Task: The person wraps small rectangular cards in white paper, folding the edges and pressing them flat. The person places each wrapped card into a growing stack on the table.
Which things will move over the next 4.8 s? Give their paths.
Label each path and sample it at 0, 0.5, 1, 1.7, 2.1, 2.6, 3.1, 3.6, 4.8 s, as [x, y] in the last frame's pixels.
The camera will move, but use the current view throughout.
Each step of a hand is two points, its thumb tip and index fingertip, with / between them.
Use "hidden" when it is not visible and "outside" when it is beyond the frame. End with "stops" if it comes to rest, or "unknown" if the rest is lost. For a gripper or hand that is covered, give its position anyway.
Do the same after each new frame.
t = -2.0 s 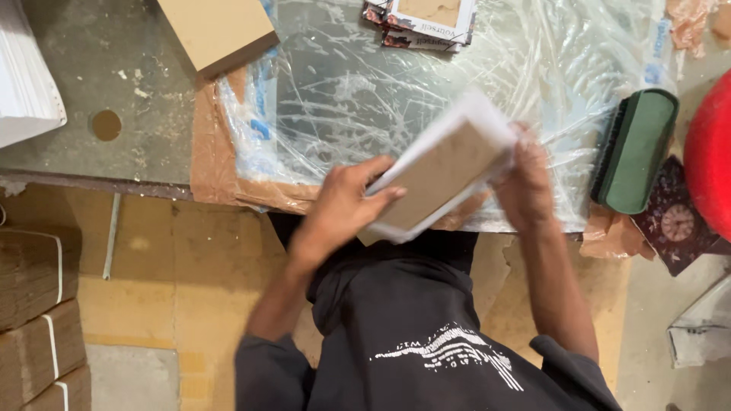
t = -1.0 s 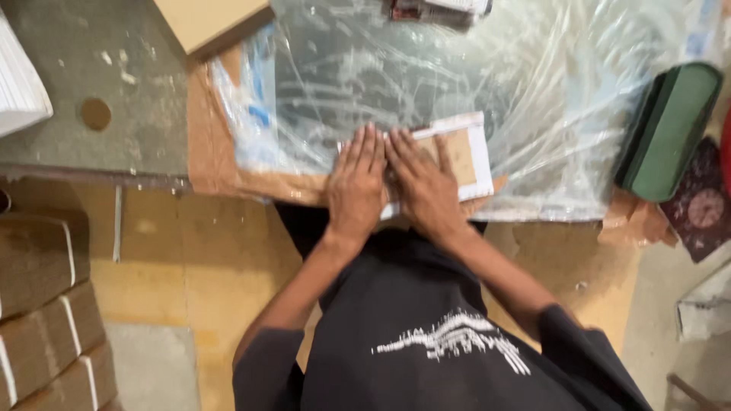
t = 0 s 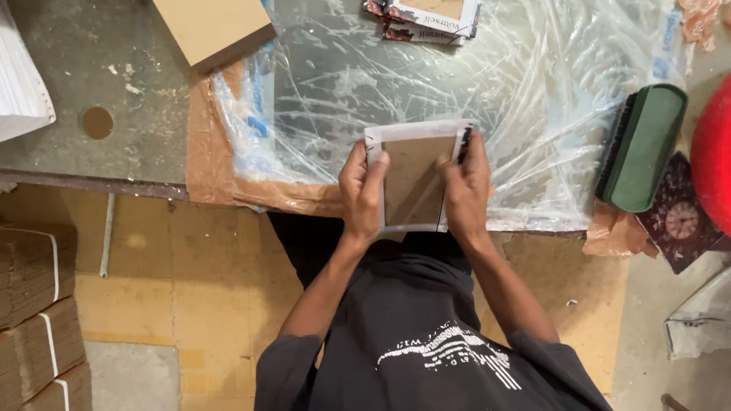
card wrapped in white floral paper: [417, 177] [413, 184] [405, 200] [407, 192] [407, 200] [415, 199] [458, 194] [435, 194] [412, 197]
left hand: [380, 153]/[386, 151] [384, 144]/[387, 135] [394, 168]/[391, 104] [392, 164]/[397, 127] [326, 206]/[323, 174] [408, 228]/[407, 202] [407, 179]/[421, 172] [413, 160]/[406, 151] [351, 212]/[358, 183]
right hand: [444, 156]/[453, 136] [451, 141]/[445, 135] [424, 165]/[423, 137] [430, 163]/[425, 128] [439, 154]/[430, 132] [469, 186]/[463, 180] [528, 169]/[500, 181] [470, 156]/[464, 148] [468, 184]/[463, 157]

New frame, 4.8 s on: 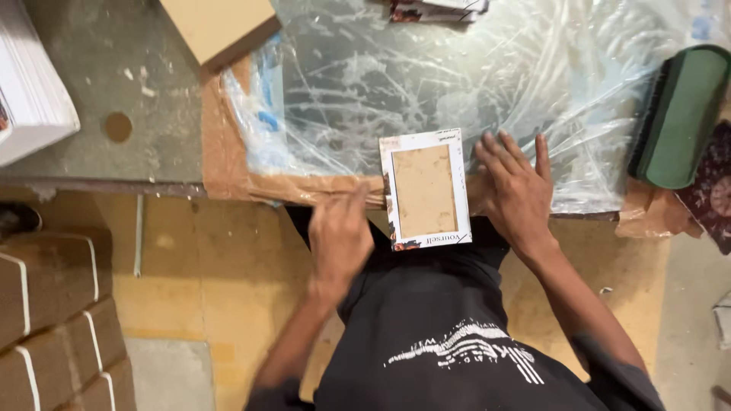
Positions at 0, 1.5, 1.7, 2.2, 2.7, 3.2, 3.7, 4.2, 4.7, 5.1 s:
card wrapped in white floral paper: [425, 190] outside outside outside stops
card wrapped in white floral paper: hidden outside outside outside outside [521, 131] [448, 179] [424, 176] [418, 162] [427, 169]
left hand: [363, 206]/[369, 177] [377, 169]/[362, 133] [366, 136]/[359, 101] outside outside [480, 96]/[495, 85] [421, 179]/[431, 147] [390, 158]/[389, 128] [381, 177]/[396, 145] [337, 190]/[338, 171]
right hand: [484, 175]/[478, 147] outside outside [607, 195]/[647, 164] [623, 200]/[645, 174] [529, 155]/[611, 91] [482, 172]/[503, 147] [457, 139]/[445, 118] [419, 156]/[420, 123] [419, 190]/[415, 116]

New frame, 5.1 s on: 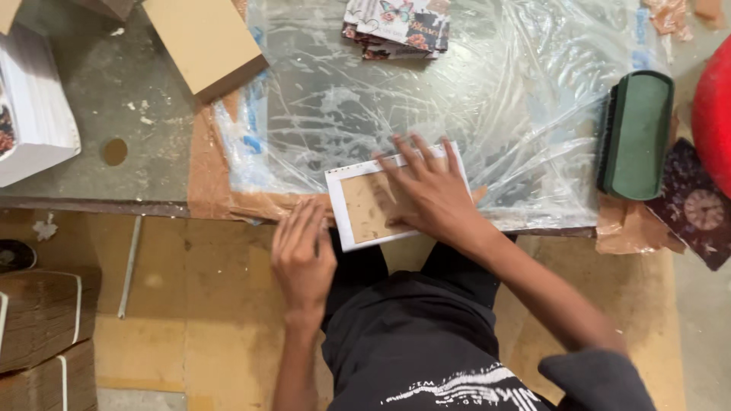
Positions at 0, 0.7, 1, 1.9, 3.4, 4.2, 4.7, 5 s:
card wrapped in white floral paper: [397, 195] [411, 210] [409, 200] [404, 230] [403, 213] [399, 240] [400, 235] [401, 228]
left hand: [319, 217]/[319, 200] [373, 211]/[386, 185] [383, 195]/[380, 166] [330, 240]/[332, 215] [387, 195]/[364, 121] [372, 213]/[374, 175] [351, 233]/[343, 196] [395, 266]/[351, 220]
right hand: [395, 218]/[384, 151] [456, 198]/[432, 164] [441, 174]/[430, 154] [429, 221]/[427, 180] [432, 182]/[426, 164] [415, 214]/[402, 185] [457, 205]/[449, 180] [413, 238]/[403, 202]

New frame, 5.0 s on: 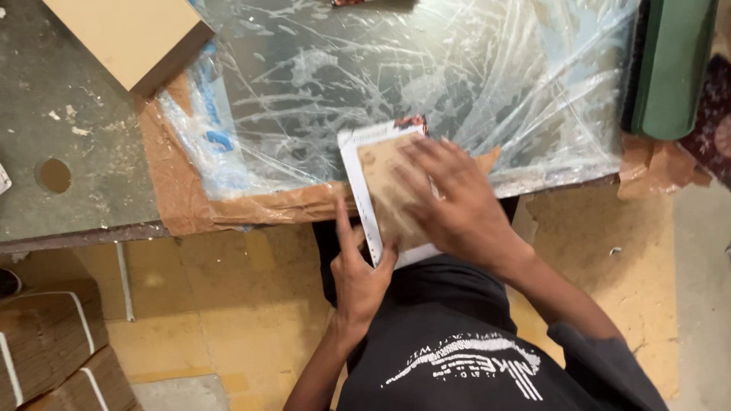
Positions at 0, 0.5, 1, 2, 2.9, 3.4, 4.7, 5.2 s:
card wrapped in white floral paper: [395, 192] [428, 192] [429, 182] [413, 189] [415, 187] [411, 196] outside outside
left hand: [393, 231]/[338, 188] [378, 195]/[372, 166] [377, 171]/[391, 173] [383, 171]/[375, 135] [362, 172]/[359, 135] [392, 236]/[350, 197] unknown
right hand: [410, 202]/[395, 164] [463, 188]/[471, 167] [492, 145]/[473, 163] [417, 156]/[408, 120] [410, 161]/[396, 132] [480, 157]/[466, 134] [570, 151]/[557, 134] [566, 155]/[554, 133]

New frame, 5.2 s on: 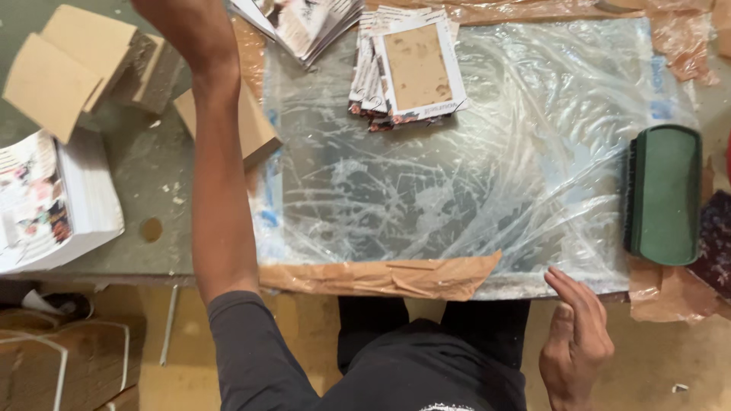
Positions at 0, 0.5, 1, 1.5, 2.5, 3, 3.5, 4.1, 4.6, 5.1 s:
card wrapped in white floral paper: hidden [399, 289] [417, 334] [398, 279] [395, 259] [405, 256] [391, 269] [420, 266] [401, 279] [397, 284]
left hand: outside [374, 248]/[370, 233] [384, 312]/[398, 259] [386, 246]/[384, 222] [376, 240]/[377, 220] [339, 254]/[338, 238] [376, 266]/[327, 236] [395, 289]/[386, 270] [402, 265]/[393, 232] [378, 267]/[382, 243]
right hand: [563, 299]/[552, 276] [453, 269]/[467, 223] [460, 264]/[475, 248] [434, 248]/[427, 219] [429, 232]/[422, 204] [445, 241]/[443, 197] [407, 272]/[401, 204] [471, 243]/[456, 219] [440, 233]/[429, 221] [425, 262]/[420, 245]

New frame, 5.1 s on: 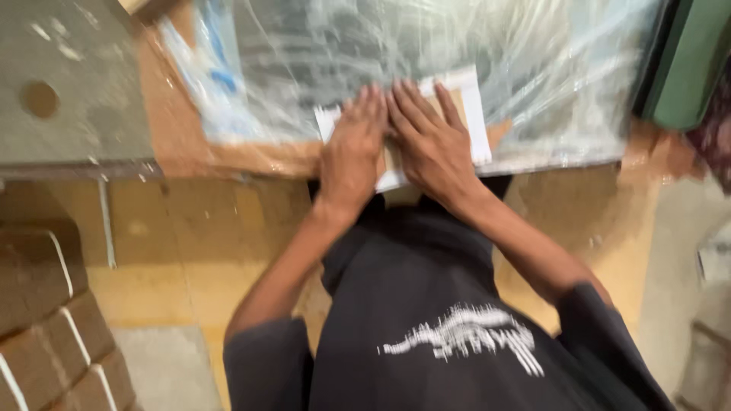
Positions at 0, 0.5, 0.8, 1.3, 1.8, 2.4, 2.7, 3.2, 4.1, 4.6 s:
card wrapped in white floral paper: [404, 131] [420, 148] [420, 148] [420, 148] [420, 148] [385, 152] [341, 143] [404, 147] [393, 149] [390, 155]
left hand: [362, 126]/[368, 95] [305, 176]/[308, 151] [301, 180]/[304, 157] [271, 193]/[271, 171] [245, 215]/[244, 194] [291, 171]/[293, 145] [328, 154]/[291, 119] [356, 138]/[374, 162] [392, 135]/[369, 79] [366, 119]/[363, 77]
right hand: [419, 119]/[414, 97] [464, 193]/[451, 209] [461, 149]/[442, 143] [478, 205]/[476, 208] [570, 208]/[564, 222] [390, 175]/[367, 87] [389, 148]/[409, 105] [496, 109]/[487, 145] [429, 120]/[411, 82] [419, 113]/[403, 79]

